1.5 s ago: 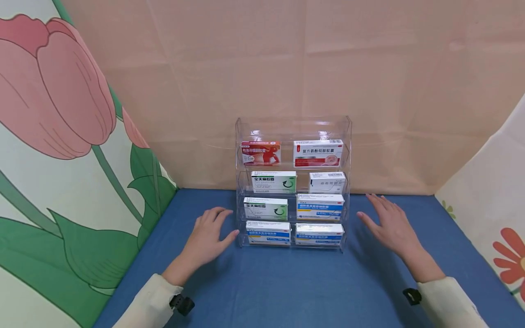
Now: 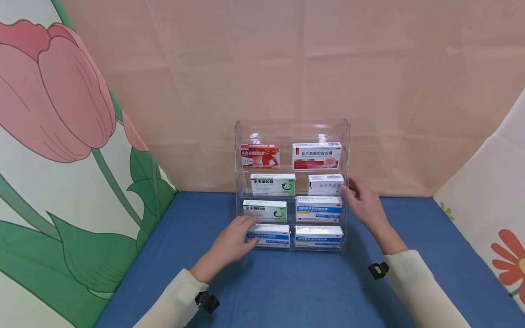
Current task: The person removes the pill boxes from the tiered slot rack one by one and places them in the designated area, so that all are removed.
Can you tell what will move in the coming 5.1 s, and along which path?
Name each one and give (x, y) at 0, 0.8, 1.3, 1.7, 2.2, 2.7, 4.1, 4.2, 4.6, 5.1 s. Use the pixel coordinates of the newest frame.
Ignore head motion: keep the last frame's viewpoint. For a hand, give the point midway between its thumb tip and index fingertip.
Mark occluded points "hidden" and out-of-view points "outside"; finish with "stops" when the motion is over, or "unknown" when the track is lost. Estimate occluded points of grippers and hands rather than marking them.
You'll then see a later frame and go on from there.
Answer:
white and blue pill box: (267, 236) (268, 236) (270, 236) (271, 233) (259, 232) (234, 237) (207, 231) (208, 230) (211, 227) (213, 224)
left hand: (256, 230) (260, 231) (262, 231) (262, 228) (249, 225) (225, 230) (200, 220) (201, 219) (205, 216) (206, 211)

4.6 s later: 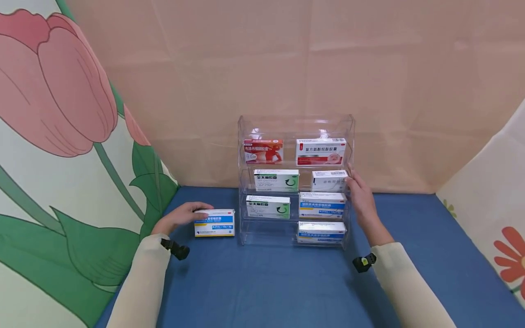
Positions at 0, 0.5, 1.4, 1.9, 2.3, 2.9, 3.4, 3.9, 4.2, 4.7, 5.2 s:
left hand: (208, 211) (209, 206) (206, 201) (217, 202) (241, 206) (277, 219) (294, 226) (298, 226) (299, 225) (302, 229) (301, 222)

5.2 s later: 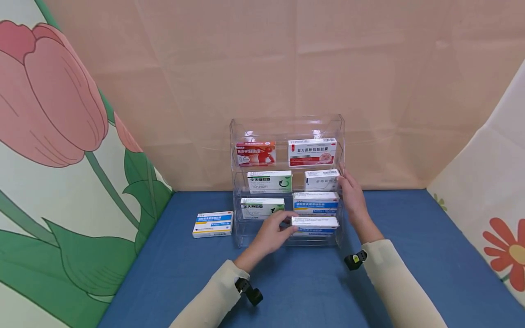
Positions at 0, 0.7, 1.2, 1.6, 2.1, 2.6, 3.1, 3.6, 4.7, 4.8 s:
white and blue pill box: (314, 227) (293, 227) (272, 238) (249, 251) (223, 252) (209, 255) stops
left hand: (295, 222) (272, 221) (251, 230) (230, 240) (205, 240) (191, 242) (188, 240) (191, 241) (194, 232) (196, 230)

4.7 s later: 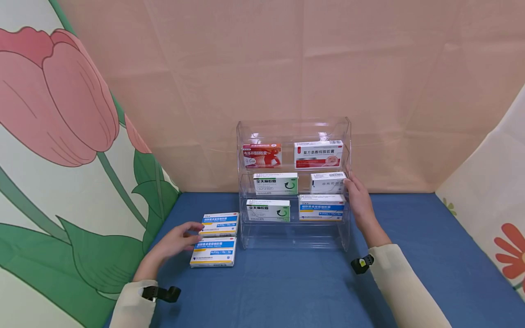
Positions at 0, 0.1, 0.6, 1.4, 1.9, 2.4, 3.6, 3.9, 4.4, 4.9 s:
white and green pill box: (268, 210) (268, 210) (268, 210) (268, 210) (268, 210) (268, 210) (272, 205) (274, 202) (262, 220) (242, 236)
left hand: (200, 232) (203, 231) (214, 225) (239, 215) (257, 207) (268, 203) (270, 202) (269, 199) (257, 216) (238, 229)

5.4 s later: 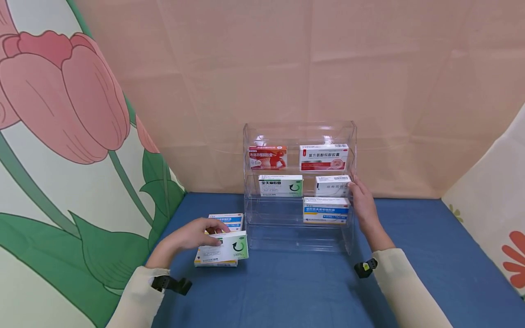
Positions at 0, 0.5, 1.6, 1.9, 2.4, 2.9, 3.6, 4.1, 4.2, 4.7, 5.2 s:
white and green pill box: (223, 247) (201, 247) (175, 235) (177, 234) (179, 232) (183, 228) stops
left hand: (221, 239) (201, 238) (172, 227) (174, 226) (176, 223) (182, 211) (205, 202) (232, 201) (238, 202) (262, 206) (280, 207)

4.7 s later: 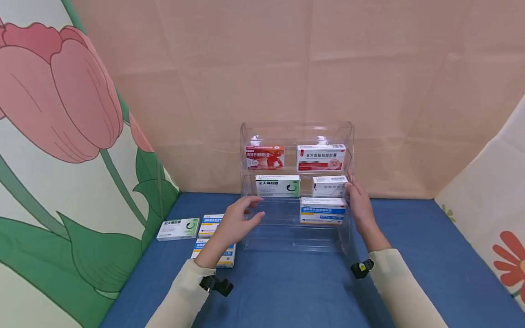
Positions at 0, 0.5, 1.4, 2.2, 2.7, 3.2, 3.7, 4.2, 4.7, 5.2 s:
white and blue pill box: (322, 210) (322, 210) (322, 210) (323, 212) (324, 213) (320, 209) (310, 210) (301, 221) (284, 228) (261, 242)
left hand: (260, 207) (277, 207) (293, 205) (301, 205) (304, 208) (302, 202) (290, 203) (279, 212) (263, 219) (241, 231)

